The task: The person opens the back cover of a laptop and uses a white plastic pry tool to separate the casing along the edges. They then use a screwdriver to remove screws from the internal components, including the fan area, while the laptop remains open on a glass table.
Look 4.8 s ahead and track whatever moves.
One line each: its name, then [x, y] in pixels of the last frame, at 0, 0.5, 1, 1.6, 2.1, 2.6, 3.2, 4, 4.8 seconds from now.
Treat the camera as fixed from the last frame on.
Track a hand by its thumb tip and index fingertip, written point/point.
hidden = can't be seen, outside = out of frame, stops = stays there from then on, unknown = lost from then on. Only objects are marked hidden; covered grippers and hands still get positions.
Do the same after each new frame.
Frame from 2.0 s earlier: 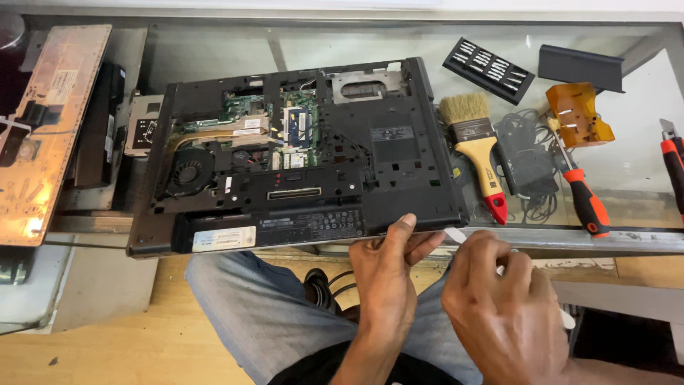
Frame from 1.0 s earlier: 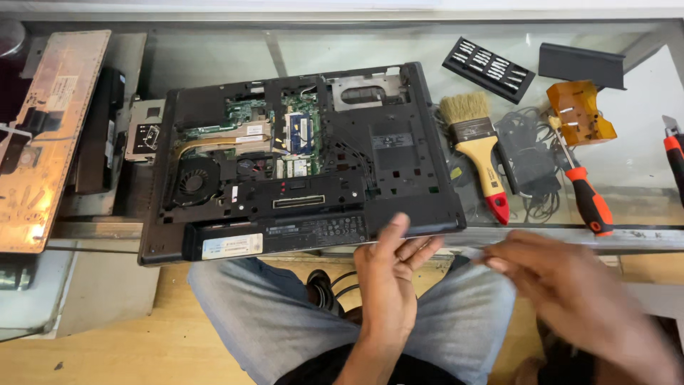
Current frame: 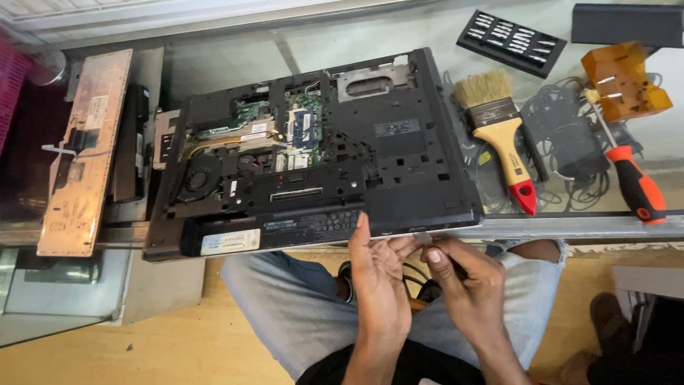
black laptop with exposed internals: [310, 158] [315, 166] [314, 171] [350, 157] [339, 157] [356, 148] [360, 150] [349, 152] [344, 150]
flat white pry tool: [425, 241] [419, 256] [475, 255] [505, 211] [498, 185] [484, 206] [482, 219] [479, 237] [482, 238]
left hand: [366, 237]/[384, 235] [378, 240]/[438, 250] [373, 242]/[433, 260] [450, 169]/[441, 162] [439, 133]/[408, 89] [441, 136]/[416, 110] [443, 136]/[416, 113] [433, 136]/[407, 109] [435, 138]/[407, 110]
right hand: [433, 257]/[429, 269] [428, 274]/[423, 290] [484, 261]/[474, 272] [514, 237]/[482, 228] [516, 205]/[510, 197] [497, 216]/[511, 238] [506, 229]/[486, 212] [515, 268]/[503, 265] [497, 247]/[497, 265]

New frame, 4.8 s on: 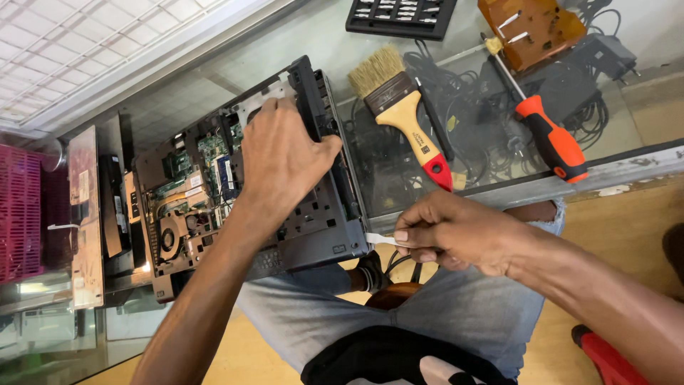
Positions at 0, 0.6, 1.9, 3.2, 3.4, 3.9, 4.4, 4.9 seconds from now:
black laptop with exposed internals: [244, 182] [241, 187] [254, 183] [257, 185] stops
flat white pry tool: [383, 240] [377, 239] [382, 242] [378, 260] [373, 271] [371, 259] [364, 264] [361, 261]
left hand: [323, 147]/[296, 124] [348, 245]/[353, 205] [344, 281]/[366, 248] [343, 273]/[366, 260] [343, 270]/[365, 261] [344, 270]/[367, 259] [339, 266]/[368, 258] [332, 264]/[356, 264]
right hand: [399, 245]/[401, 265] [390, 245]/[410, 253] [386, 246]/[407, 264] [386, 273]/[399, 294] [381, 282]/[377, 290] [378, 275]/[369, 271] [372, 279]/[364, 277] [361, 273]/[361, 290]

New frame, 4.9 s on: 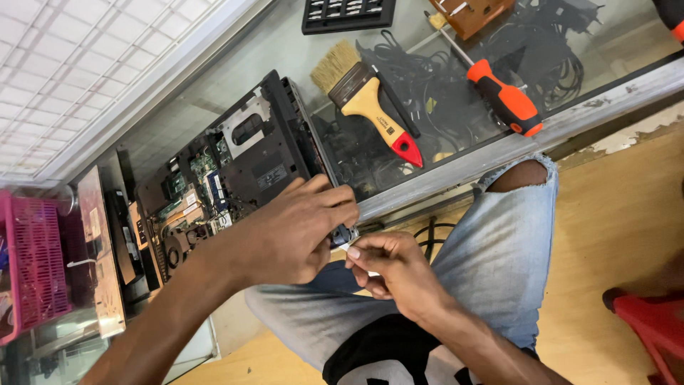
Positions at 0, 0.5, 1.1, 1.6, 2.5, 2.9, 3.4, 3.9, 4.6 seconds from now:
black laptop with exposed internals: [237, 190] [231, 193] [221, 203] [213, 208] [218, 202] [213, 201] [206, 206] [206, 206] [203, 216]
flat white pry tool: [346, 247] [345, 248] [323, 268] [330, 256] [331, 243] [333, 242] [356, 232] [364, 272] [361, 279]
left hand: [313, 250]/[335, 247] [329, 244]/[344, 238] [336, 256]/[351, 236] [338, 252]/[330, 240] [356, 232]/[341, 216] [353, 234]/[336, 216] [324, 236]/[333, 227] [310, 231]/[331, 226] [249, 282]/[234, 277]
right hand: [348, 258]/[351, 274] [347, 261]/[353, 281] [326, 283]/[327, 293] [333, 273]/[332, 281] [337, 259]/[328, 265] [338, 259]/[329, 266] [363, 250]/[356, 249] [345, 249]/[339, 259] [339, 252]/[341, 268]

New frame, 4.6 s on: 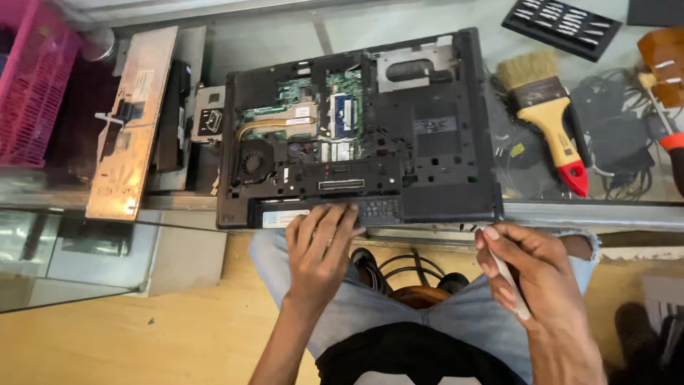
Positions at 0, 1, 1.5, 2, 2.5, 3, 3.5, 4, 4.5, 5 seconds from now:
black laptop with exposed internals: [353, 137] [334, 112] [341, 107] [343, 108] [346, 109] [345, 108] [343, 112] [345, 118] [349, 119] [368, 124]
flat white pry tool: [506, 274] [534, 257] [573, 242] [589, 231] [584, 228] [527, 252] [464, 219] [426, 212] [442, 242] [417, 248]
left hand: [360, 228]/[355, 215] [316, 176]/[331, 164] [313, 164]/[330, 150] [292, 165]/[334, 177] [300, 162]/[338, 174] [306, 160]/[337, 172] [305, 167]/[339, 178] [334, 191]/[344, 197] [335, 208]/[349, 215] [380, 213]/[381, 215]
right hand: [486, 238]/[480, 255] [521, 209]/[494, 226] [550, 191]/[524, 209] [559, 181]/[560, 202] [559, 184]/[550, 201] [513, 212]/[485, 228] [454, 199]/[434, 218] [422, 214]/[409, 240] [433, 216]/[426, 244] [418, 224]/[404, 247]

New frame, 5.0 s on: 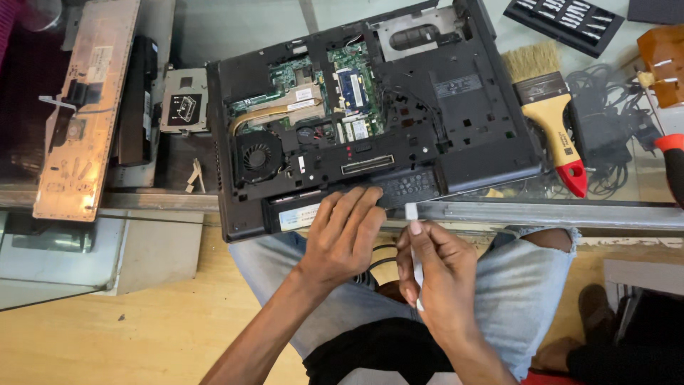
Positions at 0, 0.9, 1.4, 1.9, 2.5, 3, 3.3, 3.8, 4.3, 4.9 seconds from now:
black laptop with exposed internals: [366, 120] [365, 121] [375, 123] [388, 120] [387, 121] [388, 123] [381, 123] [371, 122] stops
flat white pry tool: [416, 255] [432, 249] [434, 245] [437, 239] [434, 234] [420, 231] [417, 213] [413, 215] [385, 221] [384, 219]
left hand: [379, 220]/[379, 220] [376, 209]/[382, 215] [402, 212]/[397, 203] [413, 203]/[416, 191] [417, 207]/[416, 196] [410, 207]/[415, 200] [382, 214]/[376, 201] [372, 215]/[371, 208] [363, 209]/[369, 208] [360, 208]/[369, 209]
right hand: [416, 229]/[401, 253] [435, 226]/[418, 247] [436, 224]/[420, 244] [439, 224]/[422, 243] [437, 222]/[419, 238] [420, 214]/[406, 236] [416, 216]/[416, 243] [417, 228]/[404, 261] [393, 233]/[380, 258] [393, 233]/[379, 256]

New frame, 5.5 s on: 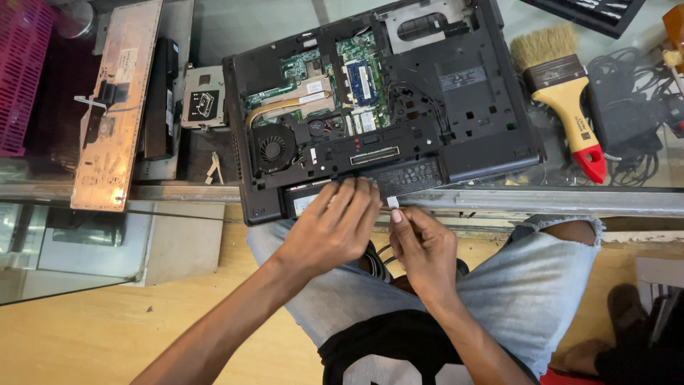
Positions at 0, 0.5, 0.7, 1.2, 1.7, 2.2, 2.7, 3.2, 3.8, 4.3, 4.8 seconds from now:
black laptop with exposed internals: [373, 110] [373, 113] [373, 113] [371, 113] [372, 113] [371, 113] [370, 114] [376, 105] [422, 100] hidden hidden
flat white pry tool: [393, 205] [382, 210] [378, 210] [375, 210] [373, 210] [375, 210] [372, 214] hidden hidden hidden hidden
left hand: [367, 200]/[372, 197] [351, 205]/[358, 197] [348, 206]/[356, 198] [343, 205]/[357, 197] [350, 206]/[357, 197] [351, 205]/[356, 199] [345, 205]/[356, 198] [315, 232]/[296, 210] [239, 194]/[222, 177] [211, 207]/[179, 180] [202, 134]/[171, 101]
right hand: [400, 216]/[388, 241] [388, 220]/[378, 244] [383, 221]/[376, 244] [380, 221]/[374, 249] [379, 222]/[373, 247] [381, 221]/[373, 246] [376, 226]/[372, 254] [555, 128]/[544, 142] [557, 116]/[553, 117] unknown

